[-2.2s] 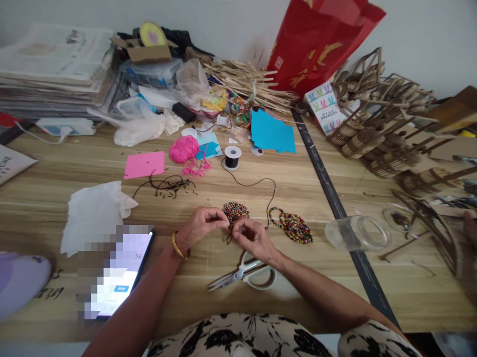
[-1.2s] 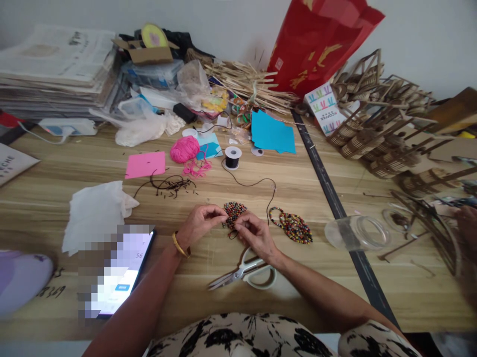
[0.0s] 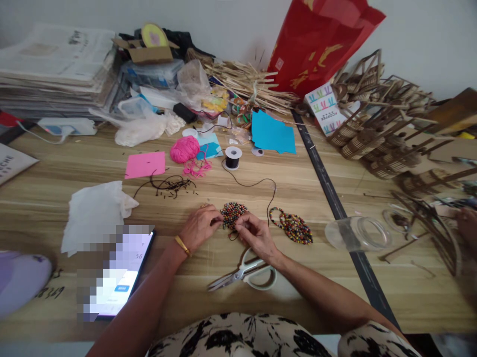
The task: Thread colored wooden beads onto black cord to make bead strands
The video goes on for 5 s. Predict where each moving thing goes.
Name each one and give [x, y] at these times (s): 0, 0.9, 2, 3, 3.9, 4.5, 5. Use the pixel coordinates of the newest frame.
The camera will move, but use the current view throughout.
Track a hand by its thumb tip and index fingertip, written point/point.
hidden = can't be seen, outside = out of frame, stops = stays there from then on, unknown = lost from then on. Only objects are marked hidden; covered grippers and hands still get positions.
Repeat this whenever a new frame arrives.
left hand: [221, 222]/[224, 223] [226, 221]/[227, 221] [229, 226]/[229, 223] [233, 231]/[233, 229] stops
right hand: [237, 227]/[237, 229] [237, 226]/[238, 229] [234, 230]/[236, 233] [234, 231]/[236, 234] stops

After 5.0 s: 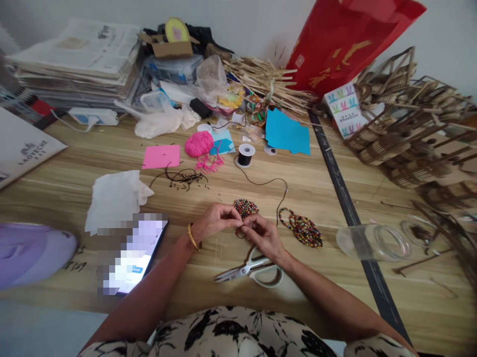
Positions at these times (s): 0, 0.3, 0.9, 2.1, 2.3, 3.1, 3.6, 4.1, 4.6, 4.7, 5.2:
small wooden bead: hidden hidden hidden hidden hidden [235, 209] [240, 216] stops
left hand: [244, 225]/[241, 225] [242, 224]/[240, 225] [230, 210]/[233, 212] [232, 210]/[234, 209] [232, 211]/[233, 212] [235, 211]/[237, 210] [240, 219]/[240, 217] stops

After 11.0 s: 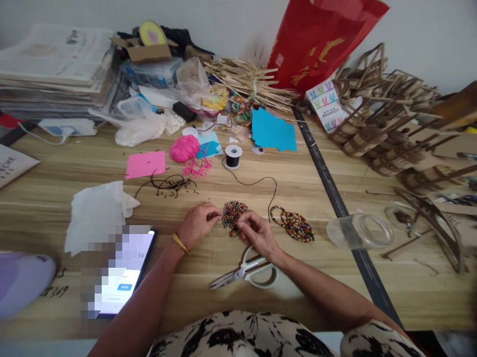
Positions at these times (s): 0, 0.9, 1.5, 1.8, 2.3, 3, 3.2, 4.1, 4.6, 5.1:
small wooden bead: hidden [226, 216] [231, 219] [232, 220] [232, 222] [232, 223] [233, 224] [234, 224] [234, 226] hidden
left hand: [220, 217]/[223, 219] [227, 217]/[227, 218] [231, 223]/[230, 219] [231, 224]/[231, 220] [231, 225]/[231, 221] [231, 226]/[231, 223] [232, 227]/[231, 224] [234, 227]/[232, 224] [235, 228]/[230, 226] [234, 224]/[230, 226]

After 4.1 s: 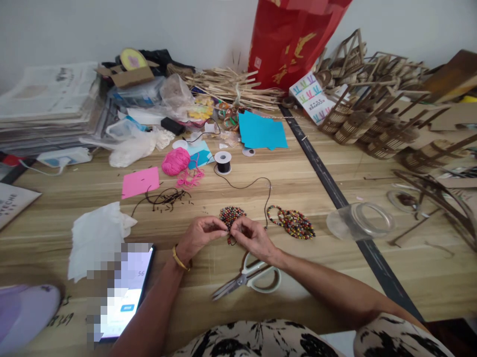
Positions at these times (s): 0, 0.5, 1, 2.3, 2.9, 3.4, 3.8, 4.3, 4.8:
left hand: [228, 234]/[227, 231] [229, 235]/[225, 234] [227, 231]/[224, 233] [220, 225]/[220, 225] [223, 231]/[225, 232] [224, 230]/[225, 232] stops

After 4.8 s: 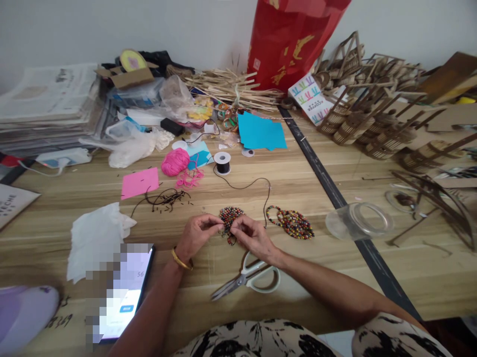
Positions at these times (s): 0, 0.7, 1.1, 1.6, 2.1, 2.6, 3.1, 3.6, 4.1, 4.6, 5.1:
left hand: [223, 227]/[224, 225] [224, 229]/[223, 226] [225, 230]/[224, 225] [225, 230]/[224, 226] [226, 232]/[226, 228] [227, 233]/[228, 230] [227, 231]/[227, 228] [227, 232]/[225, 229] [227, 233]/[226, 229] [229, 235]/[226, 232] [227, 231]/[226, 231]

